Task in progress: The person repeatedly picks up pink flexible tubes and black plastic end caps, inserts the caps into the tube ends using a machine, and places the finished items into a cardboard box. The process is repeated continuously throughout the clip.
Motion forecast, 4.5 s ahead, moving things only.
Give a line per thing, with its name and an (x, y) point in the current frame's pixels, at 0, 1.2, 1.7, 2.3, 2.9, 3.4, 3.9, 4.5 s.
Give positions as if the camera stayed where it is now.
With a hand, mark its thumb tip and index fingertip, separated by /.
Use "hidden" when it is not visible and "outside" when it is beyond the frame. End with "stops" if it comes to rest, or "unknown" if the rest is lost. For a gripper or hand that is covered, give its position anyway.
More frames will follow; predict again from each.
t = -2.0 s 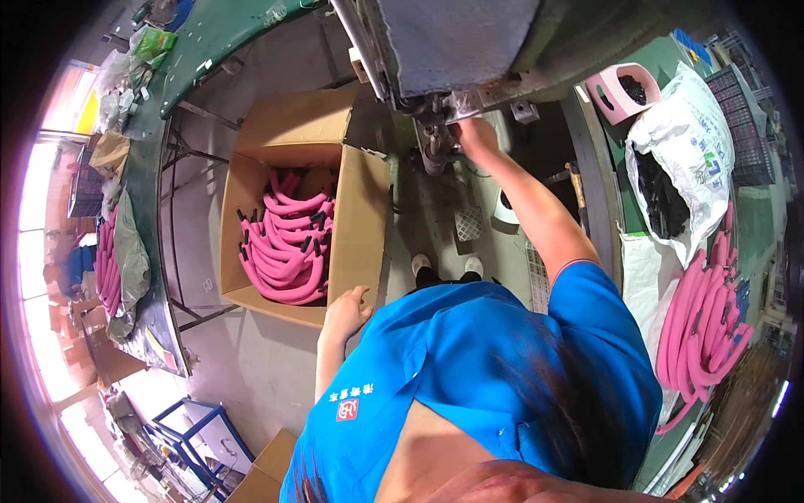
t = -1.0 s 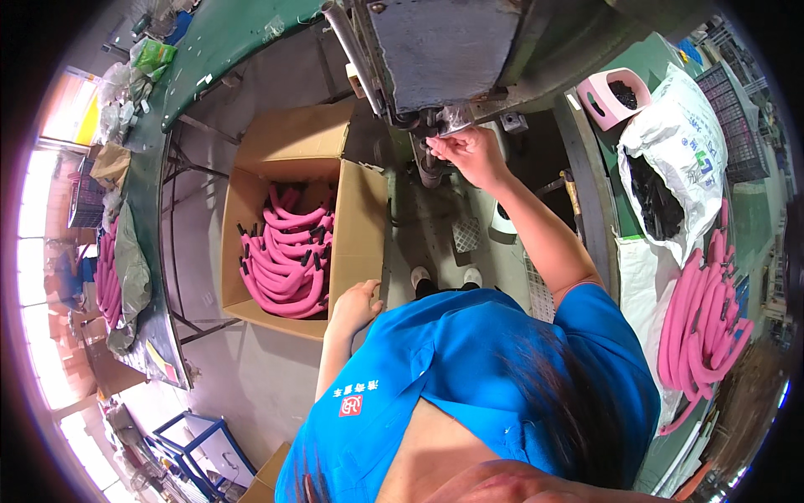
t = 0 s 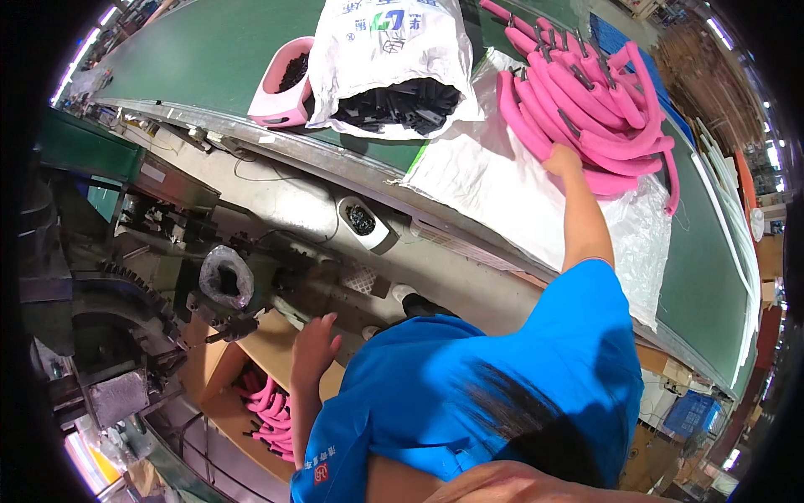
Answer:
curved pink foam tube: (534, 141) (287, 362) (290, 394) (250, 381) (253, 389) (243, 382) (241, 381) (239, 398)
black plastic end cap: hidden (322, 210) (274, 316) (233, 324) (228, 311) (225, 311) (223, 310) (216, 326)
left hand: (340, 340)/(335, 319) (300, 367)/(277, 358) (305, 394)/(286, 385) (254, 372)/(241, 375) (247, 371)/(238, 362) (227, 342)/(215, 338) (238, 372)/(221, 363) (237, 390)/(223, 385)
right hand: (539, 162)/(547, 150) (323, 191)/(327, 191) (264, 298)/(274, 303) (213, 307)/(224, 303) (217, 290)/(225, 281) (212, 291)/(226, 294) (210, 288)/(228, 297) (202, 275)/(212, 278)

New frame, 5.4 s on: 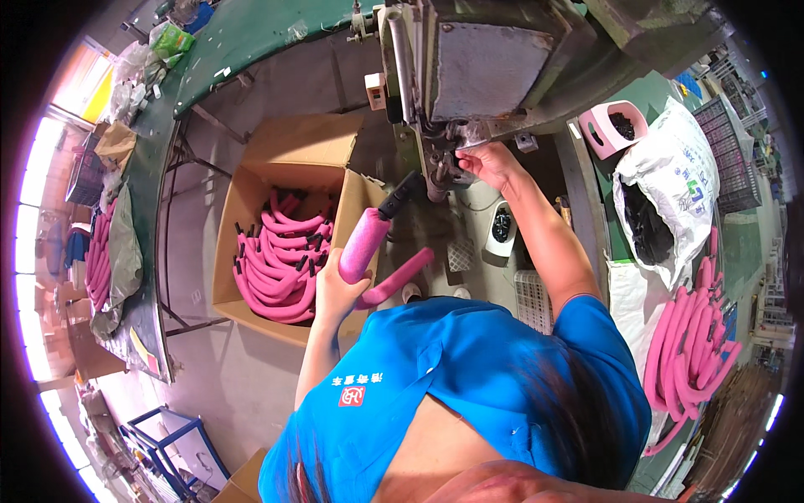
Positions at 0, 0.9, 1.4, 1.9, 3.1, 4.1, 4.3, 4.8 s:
curved pink foam tube: (354, 274) (389, 284) (449, 330) (448, 325) (553, 274) (539, 292) (572, 305) (569, 296)
black plastic end cap: (402, 194) (458, 228) (525, 340) (515, 339) hidden (595, 244) (634, 254) (628, 242)
left hand: (368, 274)/(351, 261) (395, 294)/(387, 273) (440, 340)/(447, 315) (447, 343)/(447, 323) (631, 259)/(651, 176) (566, 323)/(580, 259) (563, 339)/(581, 275) (553, 321)/(572, 269)
right hand: (457, 147)/(459, 143) (494, 172)/(475, 184) (567, 310)/(494, 330) (526, 353)/(496, 338) (477, 326)/(480, 307) (483, 322)/(491, 287) (483, 315)/(490, 279) (577, 311)/(623, 269)

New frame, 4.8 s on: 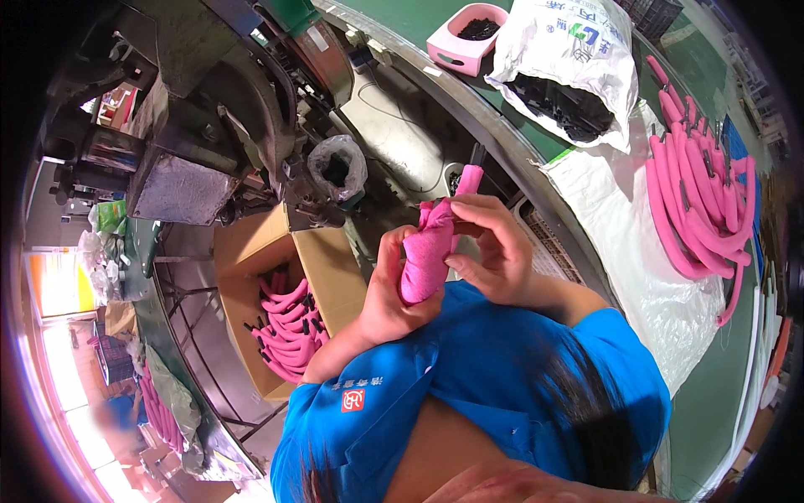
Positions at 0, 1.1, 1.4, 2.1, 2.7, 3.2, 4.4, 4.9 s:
curved pink foam tube: (427, 262) (410, 286) (401, 291) (432, 267) (352, 298) (289, 255) (295, 268) (297, 272)
black plastic end cap: (477, 155) (459, 154) (430, 172) (464, 173) hidden hidden hidden hidden
black plastic end cap: hidden hidden hidden (492, 215) (408, 244) (304, 191) (321, 187) (322, 185)
left hand: (442, 289)/(420, 232) (418, 275)/(397, 237) (408, 282)/(387, 250) (452, 301)/(446, 248) (399, 305)/(387, 272) (303, 244)/(289, 210) (309, 241)/(304, 209) (310, 242)/(304, 209)
right hand: (447, 270)/(463, 196) (517, 143)/(520, 143) (574, 139)/(575, 136) (493, 237)/(463, 208) (386, 212)/(406, 217) (290, 160)/(301, 162) (310, 153)/(323, 153) (324, 158)/(335, 162)

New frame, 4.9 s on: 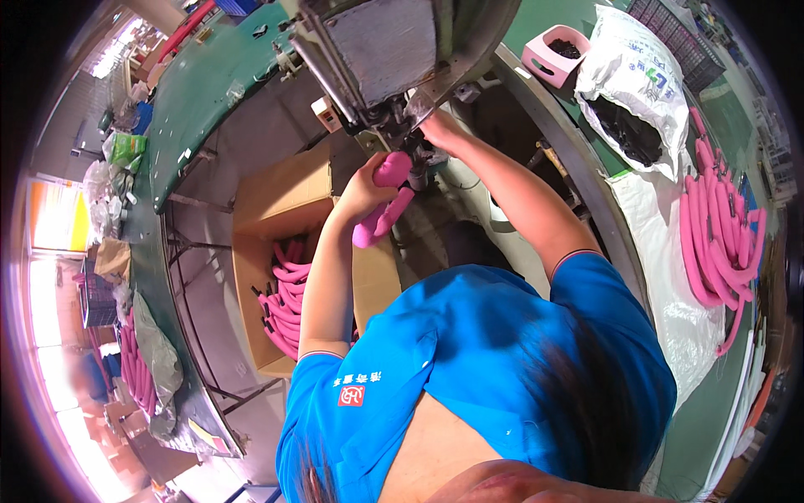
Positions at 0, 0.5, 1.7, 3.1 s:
curved pink foam tube: (369, 224) (373, 228) (364, 219) (350, 293)
black plastic end cap: hidden (427, 176) hidden (435, 228)
black plastic end cap: (412, 142) (389, 163) (408, 148) (371, 211)
left hand: (394, 194)/(394, 159) (388, 208)/(382, 177) (390, 198)/(391, 160) (357, 257)/(353, 232)
right hand: (416, 118)/(421, 127) (514, 56)/(514, 67) (412, 119)/(423, 127) (456, 161)/(464, 187)

